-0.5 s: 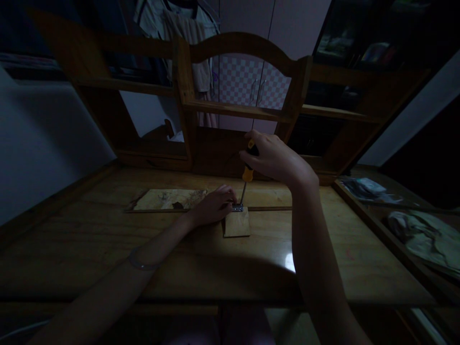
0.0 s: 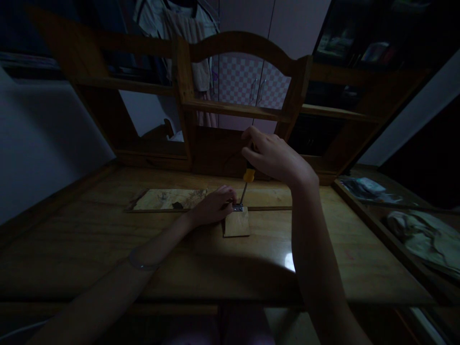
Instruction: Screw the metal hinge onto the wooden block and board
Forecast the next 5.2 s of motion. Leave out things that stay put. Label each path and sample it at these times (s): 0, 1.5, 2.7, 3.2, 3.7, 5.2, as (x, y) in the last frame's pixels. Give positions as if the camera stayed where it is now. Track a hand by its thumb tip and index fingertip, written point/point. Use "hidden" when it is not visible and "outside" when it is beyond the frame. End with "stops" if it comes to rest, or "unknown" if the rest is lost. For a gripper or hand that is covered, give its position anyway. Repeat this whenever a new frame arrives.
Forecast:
left hand: (230, 206)/(235, 206) (231, 205)/(236, 206) (231, 205)/(236, 206) (238, 212)/(237, 204) stops
right hand: (247, 149)/(242, 141) (244, 144)/(245, 153) (248, 149)/(245, 151) (243, 152)/(244, 152) (247, 158)/(241, 144) (245, 150)/(244, 151)

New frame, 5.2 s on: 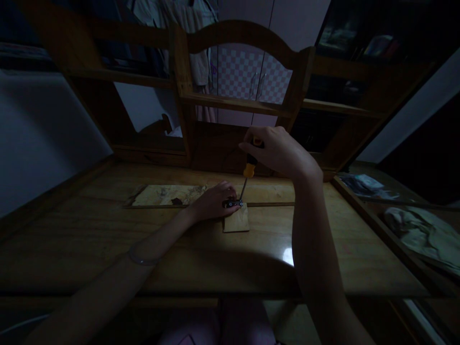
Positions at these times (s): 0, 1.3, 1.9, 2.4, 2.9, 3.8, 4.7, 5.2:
left hand: (239, 207)/(235, 201) (240, 205)/(236, 202) (233, 197)/(238, 199) (239, 200)/(241, 200) (242, 200)/(241, 201) (236, 192)/(236, 195) (235, 193)/(239, 195) (238, 197)/(241, 196)
right hand: (246, 145)/(244, 146) (246, 149)/(242, 142) (247, 148)/(245, 143) (247, 152)/(246, 144) (246, 149)/(246, 143) (249, 145)/(245, 135) (251, 141)/(251, 139) (248, 143)/(247, 141)

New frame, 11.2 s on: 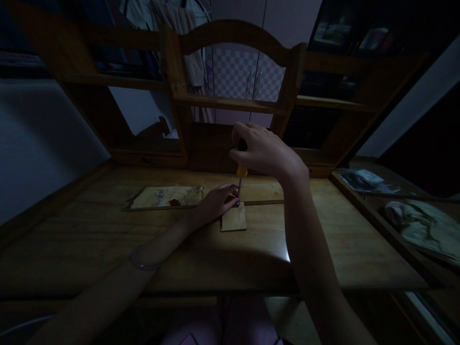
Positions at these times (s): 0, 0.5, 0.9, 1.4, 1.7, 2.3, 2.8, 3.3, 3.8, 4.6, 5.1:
right hand: (235, 150)/(234, 143) (238, 146)/(239, 139) (237, 146)/(237, 137) stops

